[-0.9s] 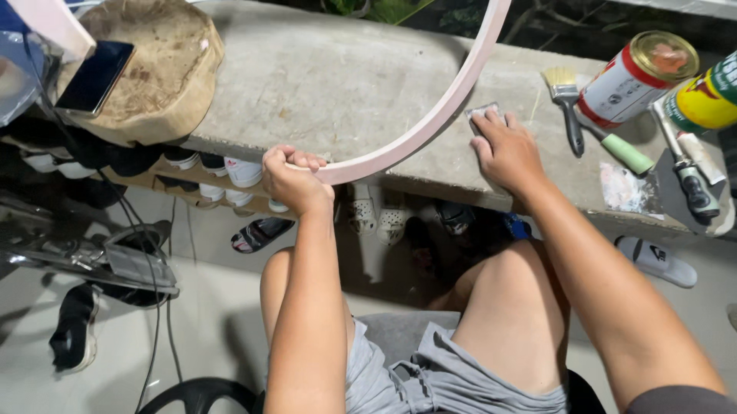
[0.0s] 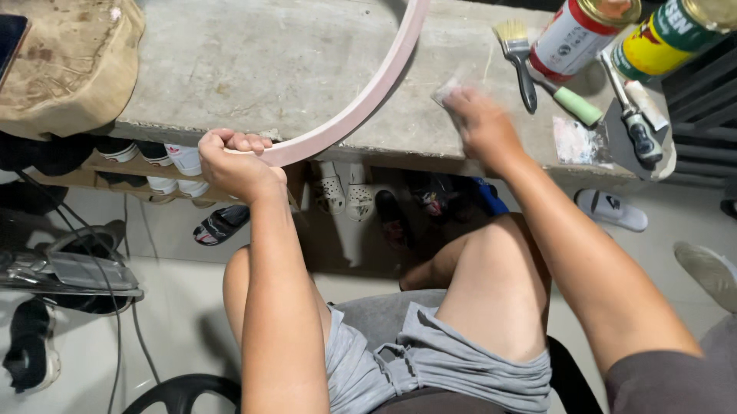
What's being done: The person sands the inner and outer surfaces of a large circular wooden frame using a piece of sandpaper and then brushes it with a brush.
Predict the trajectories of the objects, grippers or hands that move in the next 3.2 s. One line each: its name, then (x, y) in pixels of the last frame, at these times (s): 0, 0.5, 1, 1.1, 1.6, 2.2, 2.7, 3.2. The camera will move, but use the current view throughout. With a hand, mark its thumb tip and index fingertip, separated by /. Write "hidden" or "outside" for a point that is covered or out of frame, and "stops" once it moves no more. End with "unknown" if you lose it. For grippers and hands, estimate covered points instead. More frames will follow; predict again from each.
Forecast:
pink circular wooden frame: (375, 92) (385, 78) (391, 77) (390, 83) (395, 82) (397, 81) (400, 63) (388, 61)
piece of sandpaper: (449, 92) (447, 90) (466, 103) stops
paintbrush with black handle: (519, 62) (519, 62) (522, 62) (523, 65) (541, 59) (514, 65) (407, 119) (365, 132)
left hand: (218, 136)/(229, 136) (212, 135)/(227, 134) (219, 138)/(233, 137) (227, 143)/(231, 146) (230, 143)/(236, 153) (233, 145)/(237, 151) (226, 148)/(236, 144) (226, 150)/(233, 144)
right hand: (483, 92)/(468, 71) (454, 110)/(443, 101) (516, 96)/(526, 77) (517, 94)/(526, 76) (543, 91)/(556, 68) (545, 82)/(545, 83) (427, 107)/(443, 99) (372, 122)/(371, 127)

